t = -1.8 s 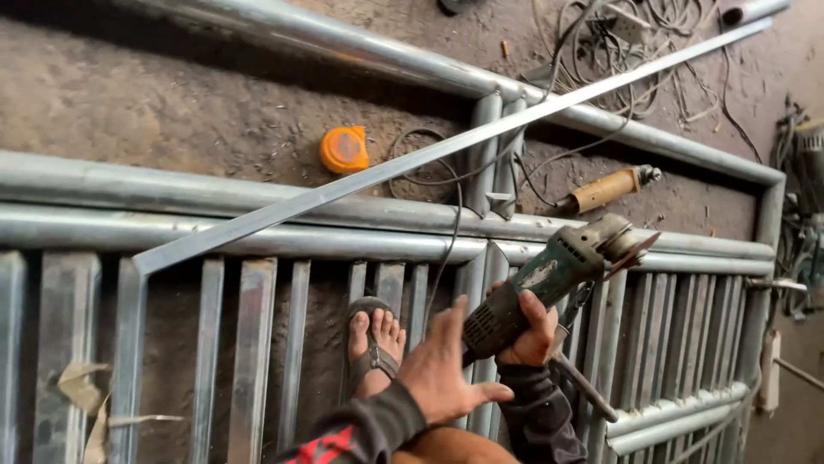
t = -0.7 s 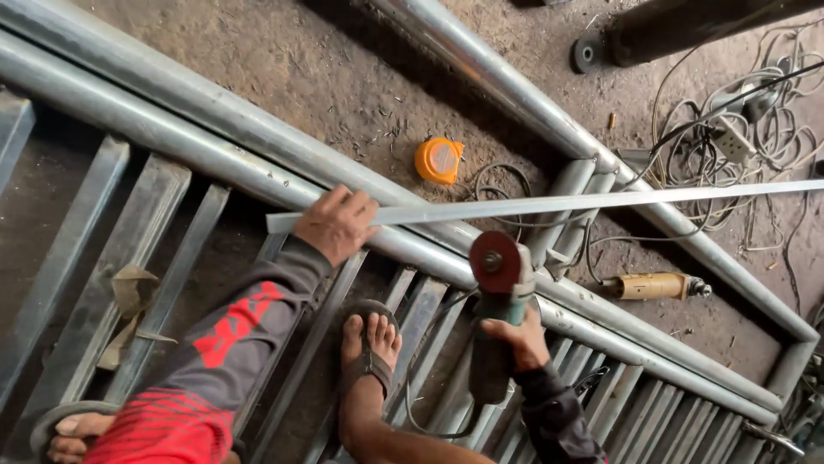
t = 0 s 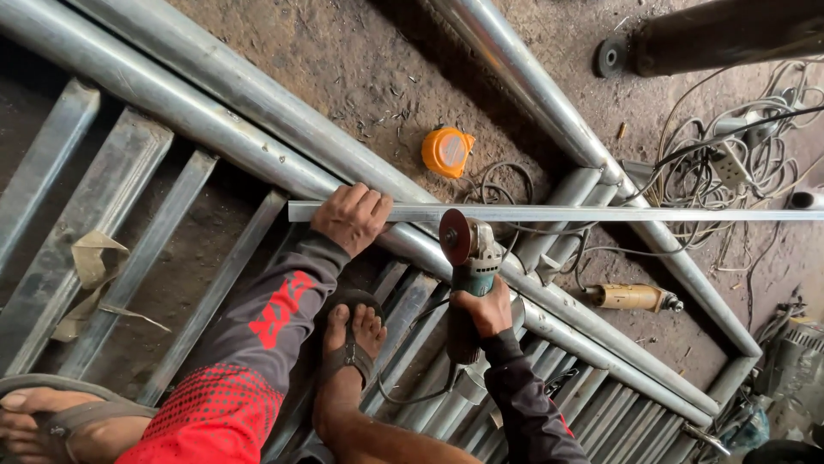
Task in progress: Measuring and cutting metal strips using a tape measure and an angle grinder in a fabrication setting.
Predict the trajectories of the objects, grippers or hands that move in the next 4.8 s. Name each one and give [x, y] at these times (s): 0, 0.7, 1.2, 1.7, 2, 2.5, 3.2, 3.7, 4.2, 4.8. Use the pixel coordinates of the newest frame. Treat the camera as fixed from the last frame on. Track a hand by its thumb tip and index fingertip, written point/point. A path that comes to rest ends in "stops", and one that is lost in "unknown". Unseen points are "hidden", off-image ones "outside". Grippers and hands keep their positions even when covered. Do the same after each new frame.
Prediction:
right hand: [445, 295]/[470, 285] [445, 291]/[466, 285] [447, 287]/[469, 285] [442, 278]/[463, 273] [445, 281]/[466, 273] [443, 284]/[463, 280] [443, 288]/[461, 285] [442, 283]/[457, 276] [462, 288]/[478, 283] [439, 288]/[462, 277]

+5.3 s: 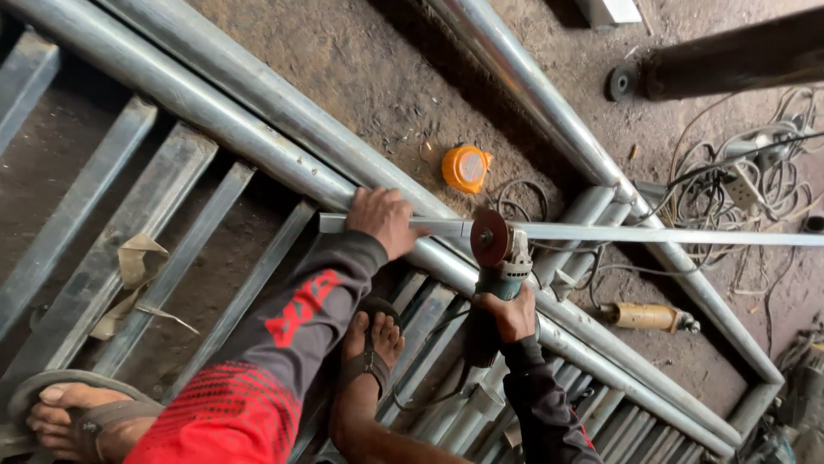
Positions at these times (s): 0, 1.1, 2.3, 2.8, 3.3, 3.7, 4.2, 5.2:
green angle grinder with red disc: [496, 284] [500, 320] [498, 284] [502, 274] [503, 270] [501, 278] stops
long square metal tube: [572, 232] [601, 226] [583, 225] [585, 224] [585, 223] [581, 227] [581, 228] [584, 233]
left hand: [437, 232]/[400, 223] [416, 231]/[403, 216] [419, 209]/[413, 219] [418, 210]/[413, 219] [417, 209]/[412, 219] [418, 210]/[410, 220] [419, 211]/[408, 222] [414, 217]/[412, 221]
right hand: [469, 292]/[495, 284] [471, 328]/[495, 321] [469, 296]/[492, 290] [468, 282]/[491, 277] [473, 282]/[491, 281] [464, 282]/[483, 277] [489, 294]/[504, 290] [472, 286]/[494, 277]

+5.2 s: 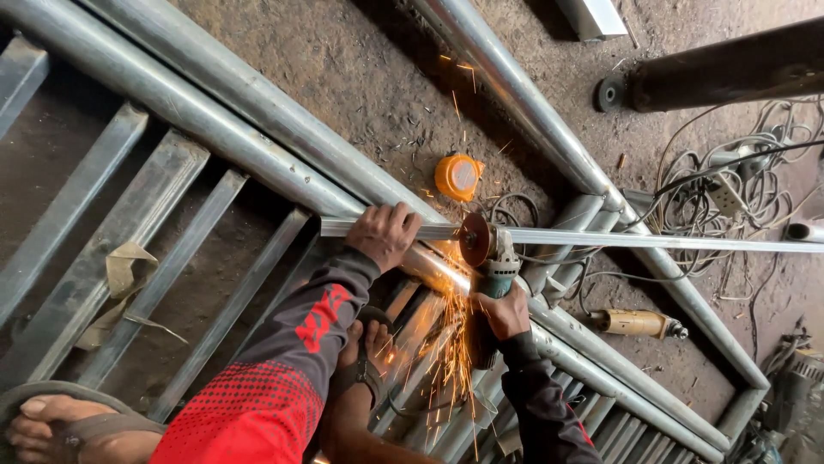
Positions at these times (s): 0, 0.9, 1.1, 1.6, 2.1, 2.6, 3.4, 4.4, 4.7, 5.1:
green angle grinder with red disc: [492, 284] [487, 301] [488, 300] [490, 297] [492, 287] [492, 285] [488, 295] [510, 309] [512, 325] [490, 312]
left hand: [406, 223]/[404, 226] [413, 224]/[407, 227] [409, 224]/[406, 230] [413, 221]/[406, 231] [410, 220]/[407, 231] [411, 220]/[405, 232] [409, 223]/[405, 231] [438, 258]/[417, 243] [439, 242]/[421, 216] [418, 239]/[418, 221]
right hand: [463, 291]/[486, 282] [462, 313]/[483, 306] [464, 312]/[484, 305] [463, 306]/[482, 304] [460, 292]/[478, 291] [464, 296]/[478, 291] [458, 309]/[478, 308] [490, 320]/[504, 313] [485, 336]/[503, 329] [466, 318]/[490, 312]

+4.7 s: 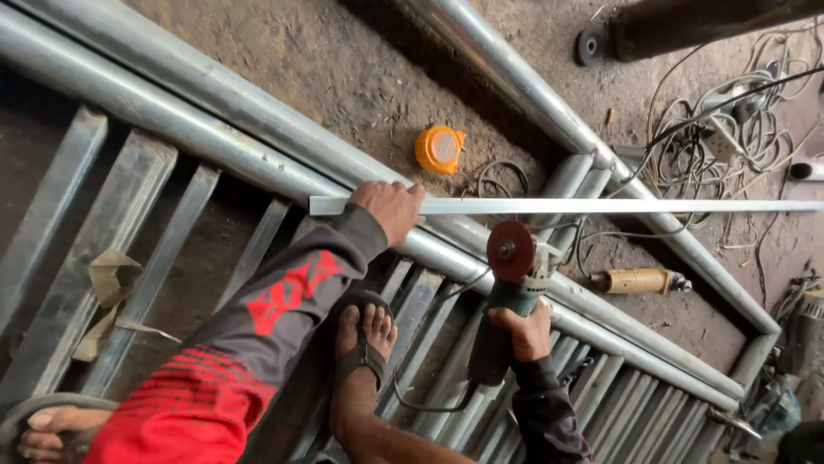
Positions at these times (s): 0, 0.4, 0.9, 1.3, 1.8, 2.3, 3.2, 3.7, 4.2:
green angle grinder with red disc: [510, 299] [489, 289] [488, 274] [485, 268] [483, 260] [484, 268] [499, 282] [524, 328] [543, 348]
long square metal tube: [566, 206] [565, 211] [565, 210] [563, 211] [561, 210] [563, 212] [624, 208] [624, 208] [668, 195]
short square metal tube piece: hidden hidden hidden hidden hidden hidden [379, 219] [236, 74] [264, 60]
left hand: [427, 224]/[406, 200] [406, 224]/[403, 206] [410, 206]/[399, 212] [406, 202]/[395, 214] [406, 201]/[395, 214] [405, 203]/[396, 213] [407, 225]/[400, 213] [275, 85]/[266, 46] [483, 207]/[479, 217]
right hand: [484, 312]/[501, 304] [463, 297]/[488, 289] [462, 283]/[482, 280] [461, 282]/[481, 282] [454, 271]/[475, 271] [459, 278]/[476, 275] [481, 294]/[493, 286] [507, 336]/[505, 324] [526, 347]/[529, 333]

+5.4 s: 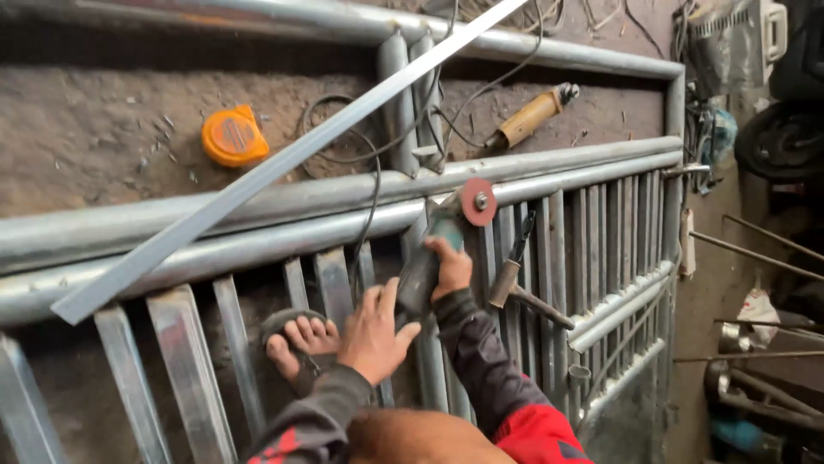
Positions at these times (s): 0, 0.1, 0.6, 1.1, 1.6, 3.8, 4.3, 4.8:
green angle grinder with red disc: [438, 251] [476, 245] [503, 219] [502, 239] [509, 238] stops
long square metal tube: [315, 139] [315, 139] [315, 139] [315, 139] [315, 139] [322, 133] [266, 160] [304, 131]
orange tape measure: [233, 135] [233, 135] [233, 135] [196, 90] [322, 298] [342, 164] [337, 180] [337, 180]
left hand: [417, 325]/[394, 280] [381, 296]/[373, 267] [245, 137]/[211, 79] [247, 116]/[171, 50] [300, 289]/[296, 276] [128, 245]/[132, 246] [117, 270]/[114, 270] [123, 269]/[117, 265]
right hand: [431, 235]/[440, 237] [462, 240]/[466, 227] [294, 319]/[311, 316] [501, 220]/[512, 251] [259, 309]/[257, 271] [313, 213]/[330, 170] [405, 354]/[401, 355] [453, 199]/[451, 192]

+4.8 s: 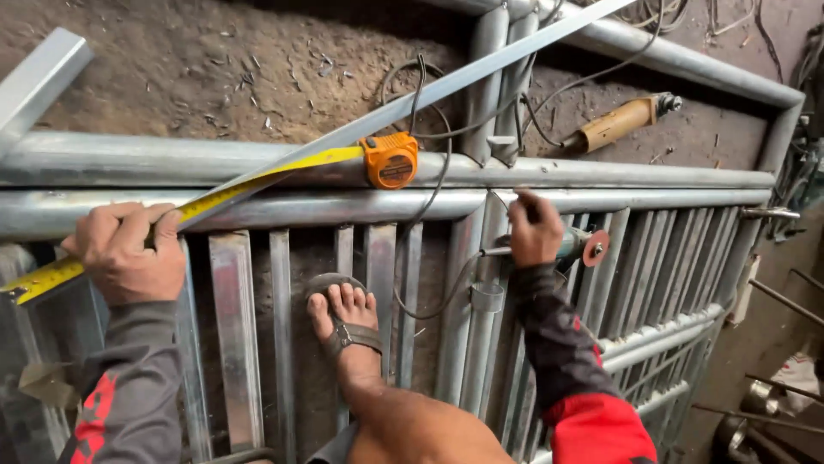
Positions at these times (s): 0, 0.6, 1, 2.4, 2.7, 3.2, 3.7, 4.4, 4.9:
green angle grinder with red disc: [564, 245] [564, 245] [564, 245] [564, 245] [564, 245] [564, 245] [564, 245] [552, 251] [547, 246]
long square metal tube: [380, 119] [336, 145] [326, 148] [333, 149] [348, 138] [377, 99] [457, 92] [453, 97] [397, 131]
orange tape measure: [390, 160] [390, 160] [390, 160] [390, 160] [389, 156] [422, 152] [506, 147] stops
small thin marking tool: [520, 193] [363, 205] [230, 215] [298, 224] hidden hidden hidden hidden hidden
left hand: [174, 219]/[169, 215] [165, 214]/[159, 226] [160, 214]/[156, 227] [163, 215]/[153, 231] [222, 210]/[217, 211] [149, 236]/[75, 175] [205, 228]/[188, 210] [208, 240]/[182, 200] [363, 275]/[355, 240]
right hand: [510, 205]/[509, 197] [386, 195]/[378, 185] [226, 219]/[235, 217] [292, 235]/[298, 221] [371, 181]/[409, 156] [410, 180]/[445, 146] [486, 172]/[505, 175] [521, 251]/[543, 239] [551, 251]/[546, 244]

